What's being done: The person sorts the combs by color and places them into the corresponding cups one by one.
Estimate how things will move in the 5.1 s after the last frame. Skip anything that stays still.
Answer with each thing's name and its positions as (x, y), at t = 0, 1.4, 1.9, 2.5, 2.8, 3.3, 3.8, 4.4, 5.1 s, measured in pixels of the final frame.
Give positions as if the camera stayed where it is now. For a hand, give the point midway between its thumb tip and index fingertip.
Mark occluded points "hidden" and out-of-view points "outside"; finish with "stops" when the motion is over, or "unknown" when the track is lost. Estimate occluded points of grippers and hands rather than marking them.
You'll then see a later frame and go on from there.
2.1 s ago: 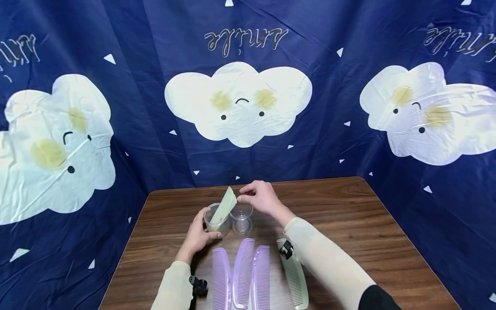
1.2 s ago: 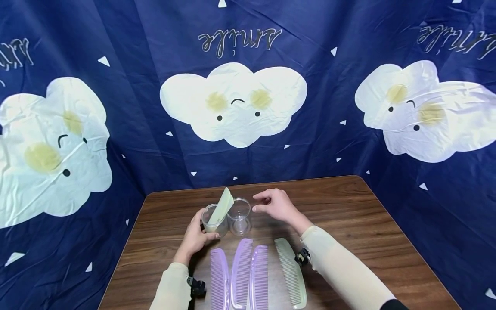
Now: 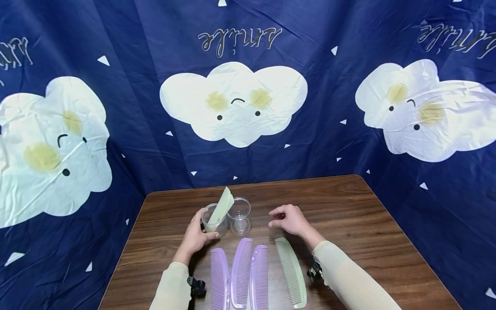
light green comb: (292, 272) (292, 272) (292, 273) (292, 272) (294, 274) (293, 272) (293, 270) (292, 266) (286, 258)
right hand: (263, 221) (270, 240) (271, 246) (272, 245) (274, 244) (276, 243) (277, 239) (278, 233) (276, 223)

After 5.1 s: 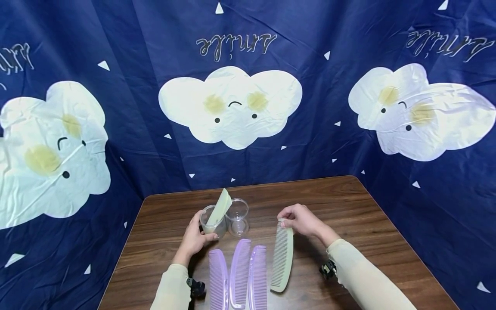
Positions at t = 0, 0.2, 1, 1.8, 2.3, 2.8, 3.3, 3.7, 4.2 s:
light green comb: (284, 257) (280, 251) (269, 232) (260, 215) (250, 210) (240, 208) (233, 205) (228, 203) (224, 205)
right hand: (273, 224) (272, 219) (266, 204) (263, 191) (257, 186) (246, 185) (237, 185) (233, 185) (227, 186)

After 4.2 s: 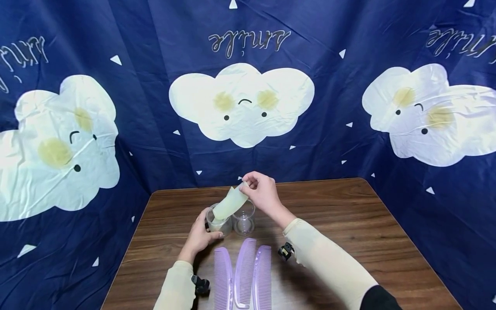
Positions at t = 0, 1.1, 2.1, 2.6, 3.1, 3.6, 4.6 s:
light green comb: (232, 203) (224, 209) stops
right hand: (235, 184) (224, 190) (221, 192) (224, 196) (226, 199) (230, 206) (245, 219)

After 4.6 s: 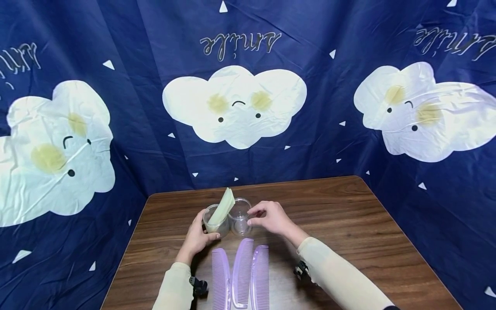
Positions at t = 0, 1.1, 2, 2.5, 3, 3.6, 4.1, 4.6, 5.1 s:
purple comb: (260, 279) (260, 279) (260, 279) (261, 280) (259, 281) (258, 278) (259, 275) (261, 273) (259, 261)
right hand: (242, 219) (253, 238) (254, 251) (254, 255) (257, 255) (259, 250) (259, 245) (260, 240) (262, 231)

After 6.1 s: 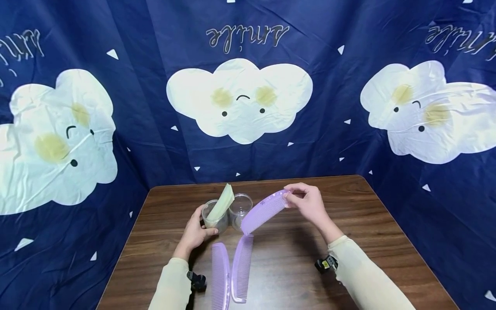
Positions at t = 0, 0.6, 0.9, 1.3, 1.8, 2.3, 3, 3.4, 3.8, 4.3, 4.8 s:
purple comb: (263, 211) (263, 195) (262, 190) (258, 191) (252, 195) (247, 200) (243, 206) stops
right hand: (278, 194) (280, 181) (278, 178) (270, 177) (261, 180) (253, 183) (245, 189) (245, 191) (246, 193) (253, 199) (251, 210)

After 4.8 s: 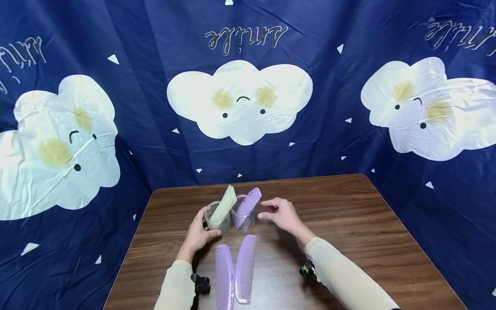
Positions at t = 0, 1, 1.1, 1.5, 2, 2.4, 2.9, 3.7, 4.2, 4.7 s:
right hand: (253, 211) (249, 232) (247, 234) (244, 237) (243, 242) (243, 244) (244, 244) (245, 246) (248, 245) (249, 241)

